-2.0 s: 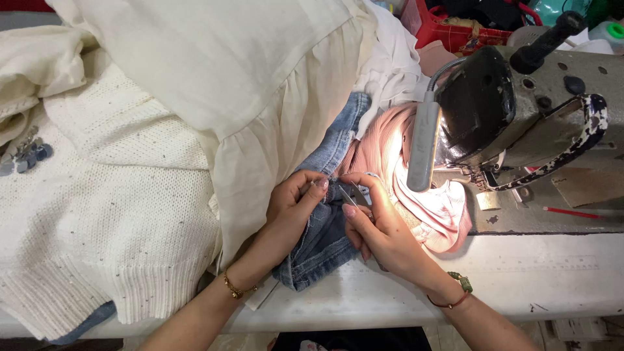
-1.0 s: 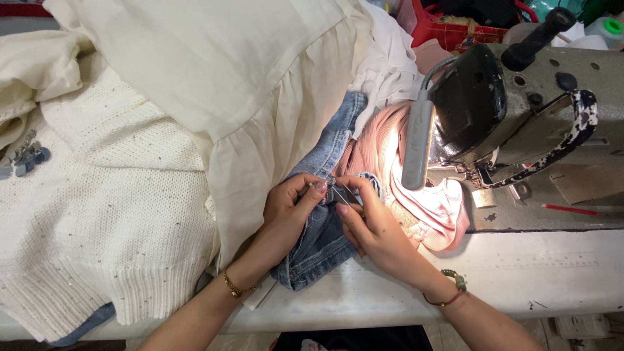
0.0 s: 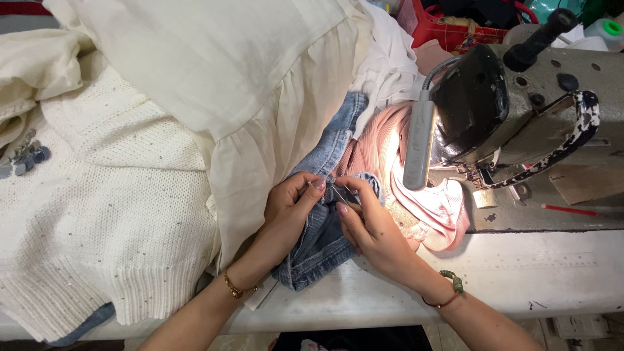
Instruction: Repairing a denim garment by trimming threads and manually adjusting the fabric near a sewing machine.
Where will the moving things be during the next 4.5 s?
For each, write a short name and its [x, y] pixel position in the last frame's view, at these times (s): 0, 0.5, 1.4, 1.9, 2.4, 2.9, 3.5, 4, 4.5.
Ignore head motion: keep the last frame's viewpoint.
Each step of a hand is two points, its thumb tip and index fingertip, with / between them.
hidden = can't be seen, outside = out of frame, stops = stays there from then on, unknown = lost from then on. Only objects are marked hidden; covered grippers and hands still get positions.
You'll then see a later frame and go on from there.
metal thread snips: [349, 200] [356, 193] [355, 201] [365, 193] [368, 195] [373, 194] [370, 205] [363, 219] [360, 216]
left hand: [321, 183]/[327, 189] [324, 186]/[330, 189] [321, 184]/[331, 185] [322, 185]/[329, 185] [328, 188]/[332, 194] [330, 192]/[333, 192] [311, 213]/[321, 209] [318, 213]/[319, 212] [321, 212]/[319, 212]
right hand: [340, 210]/[334, 187] [347, 199]/[339, 189] [344, 207]/[336, 185] [356, 200]/[347, 185] [345, 197]/[344, 190] [358, 198]/[357, 202] [367, 210]/[361, 200] [358, 223]/[353, 216] [355, 222]/[350, 215]

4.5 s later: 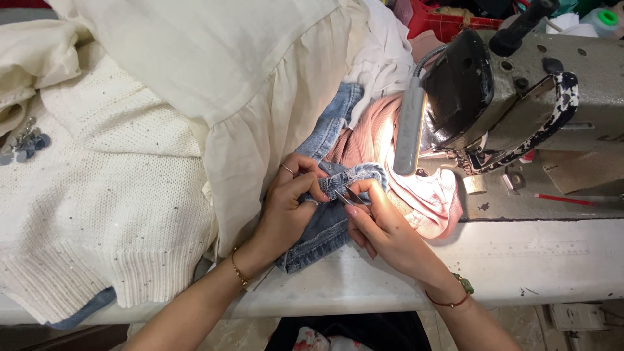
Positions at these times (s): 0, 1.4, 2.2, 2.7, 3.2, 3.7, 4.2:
metal thread snips: [357, 203] [360, 207] [360, 205] [374, 209] [362, 210] [390, 200] [401, 203]
left hand: [319, 199]/[317, 199] [326, 199]/[318, 177] [321, 202]/[321, 177] [320, 203]/[322, 177] [324, 202]/[328, 180] [324, 205]/[327, 180] [332, 206]/[351, 175]
right hand: [351, 208]/[346, 202] [355, 213]/[343, 200] [343, 211]/[349, 196] [352, 213]/[352, 207] [339, 218]/[347, 212] [353, 207]/[379, 218] [376, 199]/[378, 195]

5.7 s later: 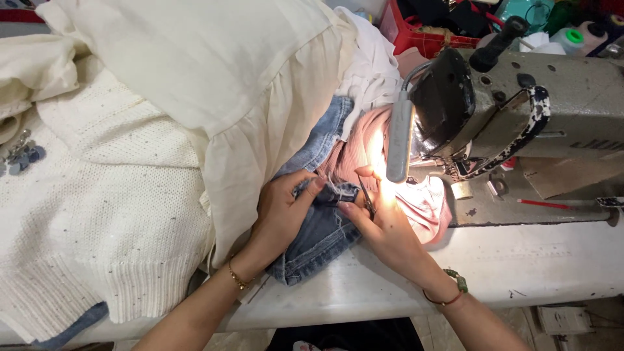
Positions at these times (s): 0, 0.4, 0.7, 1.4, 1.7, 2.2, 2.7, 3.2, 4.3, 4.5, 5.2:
metal thread snips: [369, 202] [351, 218] [355, 177] [349, 204] [341, 201] [337, 199] [339, 198] [340, 197] [353, 185] stops
left hand: [322, 180]/[320, 185] [309, 171]/[312, 174] [322, 179]/[319, 181] [321, 189]/[306, 169] [317, 192]/[302, 168] [315, 189]/[313, 177] [312, 188]/[310, 181] [312, 186]/[314, 185] [311, 184]/[311, 187] [312, 184]/[313, 188] [304, 179]/[307, 179]
right hand: [345, 209]/[358, 172] [338, 224]/[343, 198] [333, 183]/[336, 183] [346, 215]/[333, 181] [336, 209]/[325, 175] [328, 208]/[320, 172] [330, 205]/[323, 171] [329, 205]/[322, 170] [331, 191]/[332, 176] [327, 187]/[333, 182] [330, 186]/[331, 168]

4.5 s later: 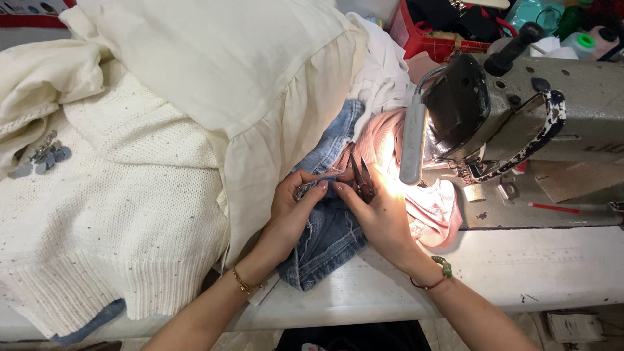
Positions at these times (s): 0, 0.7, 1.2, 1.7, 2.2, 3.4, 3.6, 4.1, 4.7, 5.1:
metal thread snips: [364, 183] [363, 186] [345, 187] [347, 194] [344, 197] [388, 206] [392, 213] [373, 219] [378, 232] [371, 218]
left hand: [324, 185]/[324, 188] [316, 180]/[318, 180] [317, 181]/[316, 177] [319, 183]/[316, 179] [318, 180]/[315, 179] [333, 221]/[329, 209] [334, 218]/[328, 212] [336, 216]/[335, 198] [334, 208]/[333, 192] [333, 206]/[331, 191]
right hand: [339, 188]/[345, 183] [343, 187]/[343, 169] [328, 192]/[323, 168] [342, 197]/[340, 184] [341, 191]/[335, 180] [371, 208]/[374, 184] [383, 214]/[381, 202] [352, 216]/[358, 202] [375, 238]/[377, 232] [364, 222]/[365, 217]

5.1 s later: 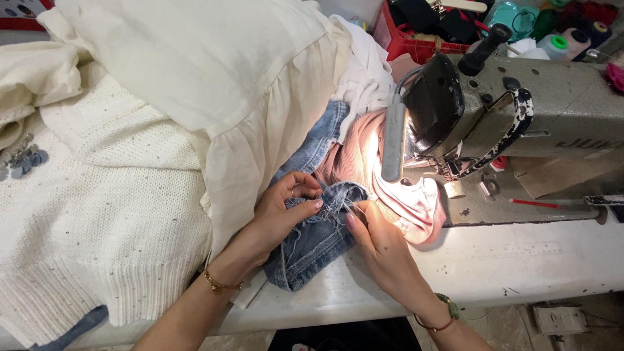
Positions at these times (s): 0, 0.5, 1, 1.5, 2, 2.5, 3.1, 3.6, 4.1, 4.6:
metal thread snips: [358, 214] [372, 219] [363, 209] [356, 204] [359, 222] [354, 217] [347, 231] [348, 231] [349, 228] [356, 218]
left hand: [320, 204]/[318, 189] [320, 212]/[320, 192] [334, 207]/[319, 208] [339, 191]/[329, 145] [328, 184]/[328, 167] [324, 201]/[321, 200] [317, 190]/[322, 197] [327, 217]/[351, 192] [317, 190]/[321, 171] [313, 209]/[311, 216]
right hand: [351, 218]/[352, 214] [372, 217]/[355, 216] [351, 212]/[348, 182] [343, 204]/[343, 179] [341, 198]/[342, 184] [348, 201]/[346, 193] [339, 239]/[333, 207] [340, 233]/[332, 214] [345, 225]/[335, 207] [351, 218]/[344, 201]

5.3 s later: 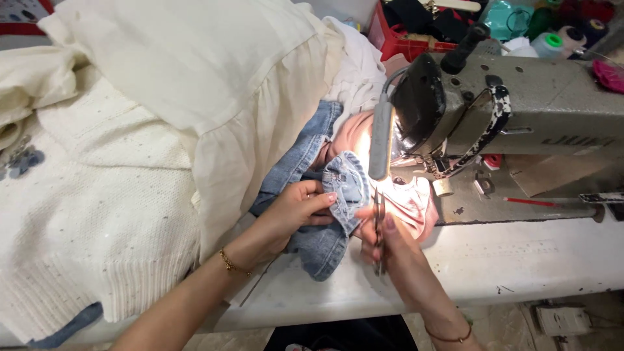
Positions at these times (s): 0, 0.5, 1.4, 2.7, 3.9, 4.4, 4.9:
blue denim garment: [323, 206] [337, 202] stops
metal thread snips: [379, 226] [372, 226] [360, 217] [364, 218] [355, 209] [371, 203] [355, 217]
left hand: [333, 194]/[338, 200] [336, 199]/[333, 196] [337, 202]/[336, 195] [336, 202]/[340, 196] [334, 192]/[333, 186] stops
right hand: [390, 216]/[358, 216] [360, 224]/[369, 224] [353, 220]/[362, 222] [355, 219]/[358, 226] [349, 213]/[356, 220] [360, 212]/[363, 207] [351, 220]/[357, 225]

